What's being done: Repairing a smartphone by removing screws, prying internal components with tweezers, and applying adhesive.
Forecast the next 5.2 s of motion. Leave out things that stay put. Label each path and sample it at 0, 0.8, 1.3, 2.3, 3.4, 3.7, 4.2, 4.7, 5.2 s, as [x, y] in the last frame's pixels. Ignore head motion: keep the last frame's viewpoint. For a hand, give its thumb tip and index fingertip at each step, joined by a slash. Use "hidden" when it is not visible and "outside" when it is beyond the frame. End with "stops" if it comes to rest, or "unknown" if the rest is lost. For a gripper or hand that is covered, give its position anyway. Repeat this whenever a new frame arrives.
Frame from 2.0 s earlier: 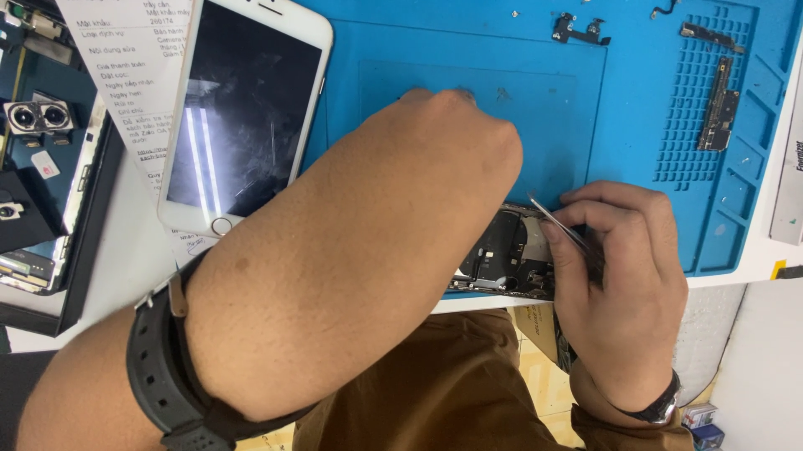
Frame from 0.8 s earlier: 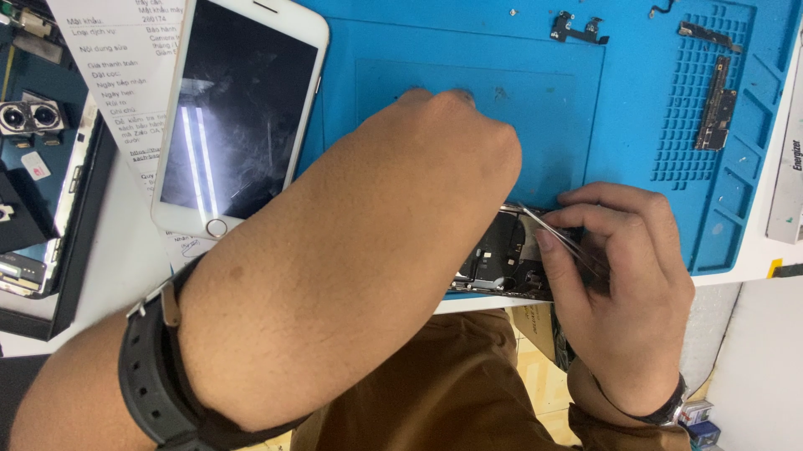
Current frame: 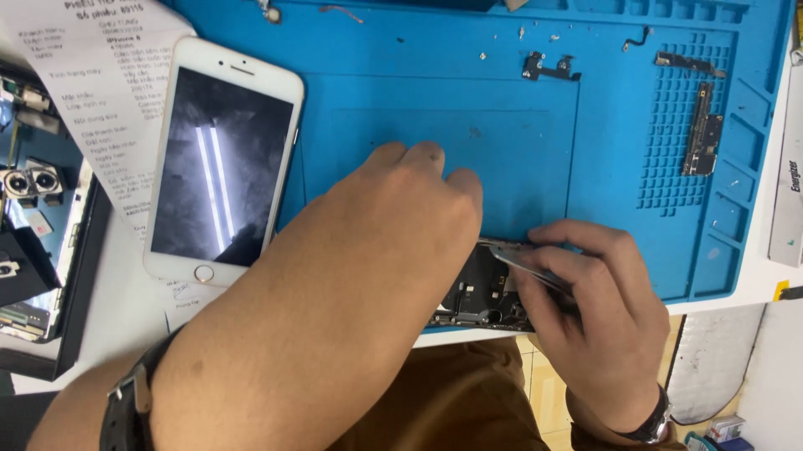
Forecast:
black smartphone housing: [479, 288] [512, 273] [545, 275] [539, 257] [547, 254] [550, 255] [554, 261] [540, 291] [529, 294]
metal tweezers: [537, 273] [515, 294] [505, 281] [587, 298] [559, 321] [557, 324] [592, 312] [589, 254] [582, 247]
left hand: [379, 254]/[431, 276] [515, 237]/[518, 236] [546, 240]/[546, 237] [522, 247]/[528, 233] [531, 241]/[529, 239] [535, 241]/[528, 241] [540, 249]/[539, 237] [464, 245]/[471, 227] [483, 272]/[499, 242]
right hand: [519, 258]/[535, 252] [511, 274]/[517, 258] [533, 266]/[537, 246] [620, 276]/[575, 253] [574, 360]/[540, 277] [569, 360]/[537, 279] [567, 310]/[530, 264] [603, 263]/[546, 244] [603, 269]/[555, 246]

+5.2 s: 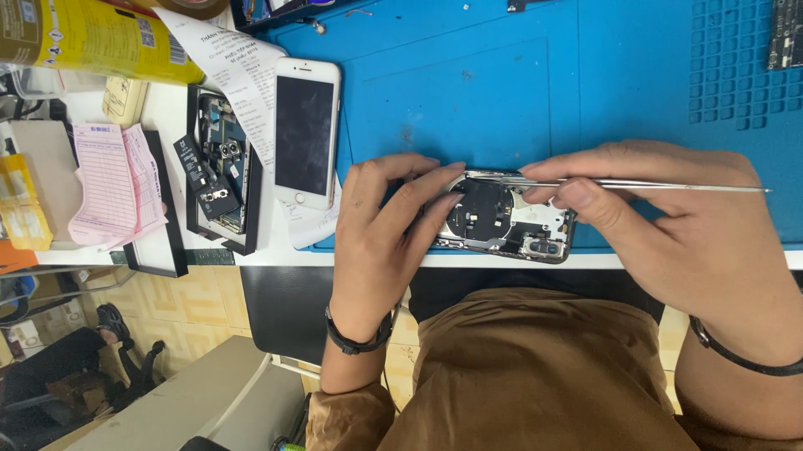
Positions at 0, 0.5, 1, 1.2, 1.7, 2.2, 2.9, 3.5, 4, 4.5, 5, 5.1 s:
black smartphone housing: [496, 215] [491, 214] [505, 222] [508, 233] [514, 263] [483, 251] [445, 232] [435, 232] [437, 230] [442, 267] [441, 271] [446, 274]
metal tweezers: [621, 184] [621, 195] outside [741, 167] outside outside stops
small squeeze bottle with yellow liquid: hidden hidden hidden hidden hidden outside [578, 316] [516, 249] [526, 247] hidden hidden hidden
left hand: [452, 195]/[456, 166] [456, 190]/[471, 171] [486, 267]/[488, 169] [487, 285]/[505, 170] [500, 303]/[491, 183] [482, 287]/[433, 202] [478, 262]/[386, 200] [476, 257]/[385, 198] [472, 262]/[391, 193] [490, 293]/[375, 266] [457, 314]/[393, 321] [435, 318]/[410, 328]
right hand: [560, 188]/[534, 172] [562, 195]/[528, 178] outside/[743, 216] outside/[783, 244] outside unknown

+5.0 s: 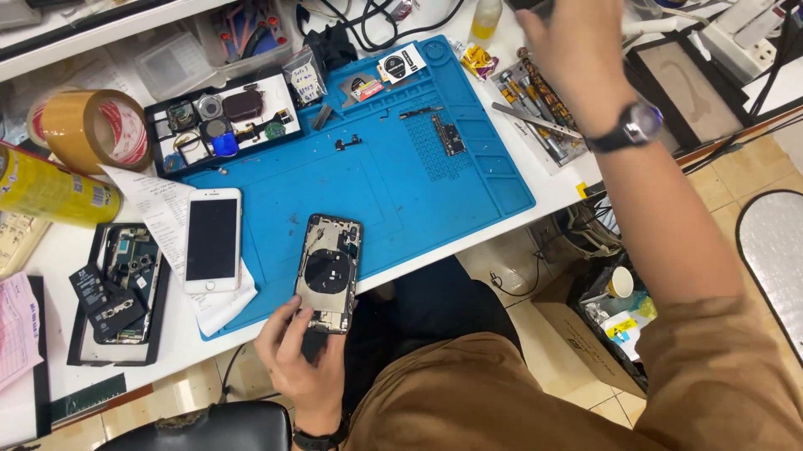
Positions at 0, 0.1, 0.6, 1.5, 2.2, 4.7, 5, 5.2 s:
black smartphone housing: [329, 272] [333, 274] [288, 241] [271, 276] [329, 288] [372, 284] [366, 286] [359, 286]
small squeeze bottle with yellow liquid: [486, 18] [486, 18] hidden hidden hidden hidden hidden [412, 266]
left hand: [349, 309]/[304, 309] [335, 317]/[317, 314] [241, 289]/[229, 301] [169, 352]/[91, 377] [325, 367]/[315, 380] [342, 278]/[348, 273] [338, 280]/[342, 274] [336, 280]/[342, 278]
right hand: [535, 23]/outside [555, 55]/[562, 38] [420, 309]/[408, 314] [407, 329]/[393, 344] [442, 301]/[386, 266] unknown

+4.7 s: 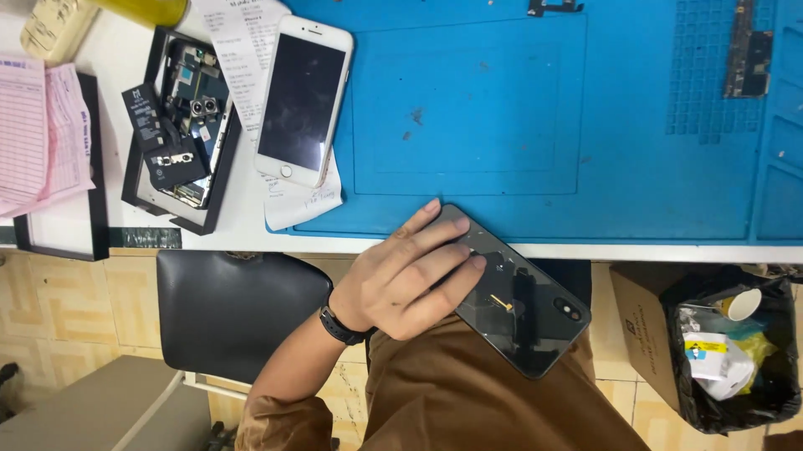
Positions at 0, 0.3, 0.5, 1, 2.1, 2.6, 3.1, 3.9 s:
black smartphone housing: [508, 294] [500, 296] [488, 286] [475, 276] [481, 276] [500, 327] outside outside
small squeeze bottle with yellow liquid: hidden hidden [583, 298] [548, 286] [535, 272] hidden hidden hidden
left hand: [466, 262]/[478, 258] [458, 260]/[467, 255] [455, 257]/[464, 257] [449, 260]/[465, 260] [459, 258]/[469, 258] [462, 290]/[477, 273] [478, 373]/[479, 365] [499, 431]/[528, 438]

